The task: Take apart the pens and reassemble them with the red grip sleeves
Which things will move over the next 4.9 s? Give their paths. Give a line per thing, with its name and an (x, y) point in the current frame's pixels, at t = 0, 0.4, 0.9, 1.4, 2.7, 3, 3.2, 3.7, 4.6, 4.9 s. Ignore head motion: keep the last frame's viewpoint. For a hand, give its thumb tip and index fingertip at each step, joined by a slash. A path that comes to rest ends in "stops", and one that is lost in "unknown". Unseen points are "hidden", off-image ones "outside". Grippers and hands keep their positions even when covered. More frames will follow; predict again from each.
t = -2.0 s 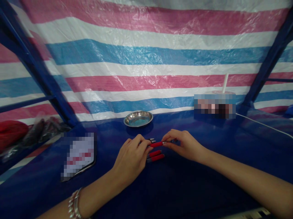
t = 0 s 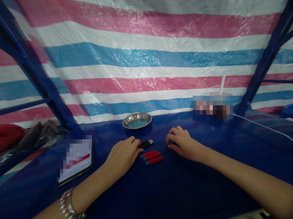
pen with black grip sleeve: (146, 145) (147, 144) (155, 146) (156, 147) (155, 146) (156, 147) (156, 147) (155, 146) stops
silver pen tip: (152, 142) (154, 142) (162, 144) stops
left hand: (141, 149)/(139, 147) (141, 147)/(140, 147) (147, 149)/(148, 147) (148, 151)/(148, 149) (149, 150)/(148, 150) (148, 150)/(148, 151) (149, 150)/(150, 151) (148, 149)/(149, 150) (147, 148)/(149, 147) (147, 148)/(148, 147)
right hand: (170, 145)/(166, 144) (166, 144)/(164, 141) (163, 145)/(164, 148) (163, 145)/(165, 148) (163, 145)/(163, 148) (164, 145)/(164, 148) (163, 144)/(165, 149) (163, 145)/(164, 147) stops

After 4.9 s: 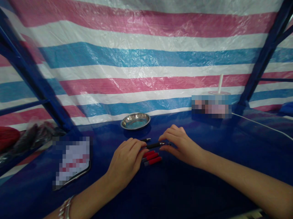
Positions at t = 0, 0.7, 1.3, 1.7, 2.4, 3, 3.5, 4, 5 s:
pen with black grip sleeve: (153, 145) (153, 146) (154, 145) (148, 142) (146, 147) stops
silver pen tip: (162, 144) (162, 144) (162, 144) (165, 138) (167, 144) (166, 147) (166, 148) (166, 148) hidden
left hand: (145, 149)/(147, 147) (146, 149)/(147, 147) (146, 149)/(146, 147) (142, 147)/(141, 146) (140, 149)/(139, 148) (135, 146)/(137, 144) stops
right hand: (161, 147)/(160, 144) (162, 146)/(162, 144) (163, 145)/(162, 145) (166, 140)/(165, 140) (171, 142)/(168, 142) (169, 145)/(166, 145) (172, 144)/(167, 145) (169, 146)/(166, 147) (170, 149)/(167, 151)

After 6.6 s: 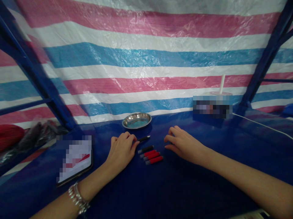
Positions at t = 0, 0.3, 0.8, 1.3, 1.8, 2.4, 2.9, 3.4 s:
pen with black grip sleeve: (143, 139) (152, 140) (156, 144) (157, 144) (156, 142) (156, 145) (150, 153) (140, 136)
silver pen tip: (148, 137) (161, 137) (163, 140) (164, 143) (164, 141) (162, 147) (160, 153) hidden
left hand: (138, 142)/(136, 142) (143, 143)/(144, 142) (147, 146)/(148, 145) (147, 145)/(148, 146) (146, 145)/(148, 145) (148, 146)/(148, 154) (148, 148)/(135, 159) (135, 138)/(133, 143)
right hand: (167, 146)/(165, 143) (165, 139)/(165, 140) (165, 142)/(168, 148) (165, 144)/(167, 146) (163, 143)/(164, 142) (168, 144)/(166, 149) (169, 164)/(165, 165) (173, 145)/(167, 150)

